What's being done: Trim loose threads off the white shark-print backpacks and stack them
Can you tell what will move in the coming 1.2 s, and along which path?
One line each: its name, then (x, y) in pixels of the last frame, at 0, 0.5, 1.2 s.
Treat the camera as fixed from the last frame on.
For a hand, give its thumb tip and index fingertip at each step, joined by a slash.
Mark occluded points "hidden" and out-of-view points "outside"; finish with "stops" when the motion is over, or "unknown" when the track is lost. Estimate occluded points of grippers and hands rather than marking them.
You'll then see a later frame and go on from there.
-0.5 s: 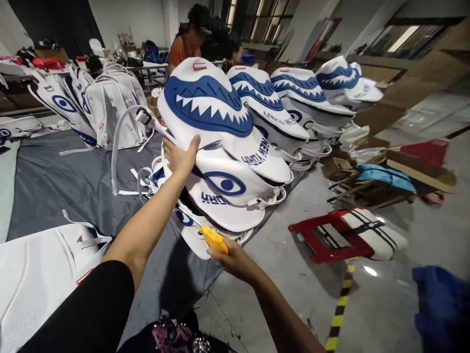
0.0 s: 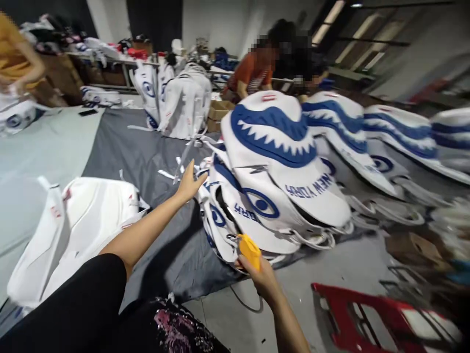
yellow thread snips: (249, 251) (110, 209) (44, 252)
white backpack with mesh back panel: (77, 233) (77, 233) (60, 256)
left hand: (206, 175)/(194, 160) (58, 260)/(38, 252) (13, 289)/(32, 297)
right hand: (239, 258)/(237, 257) (103, 204)/(115, 213) (42, 248)/(62, 247)

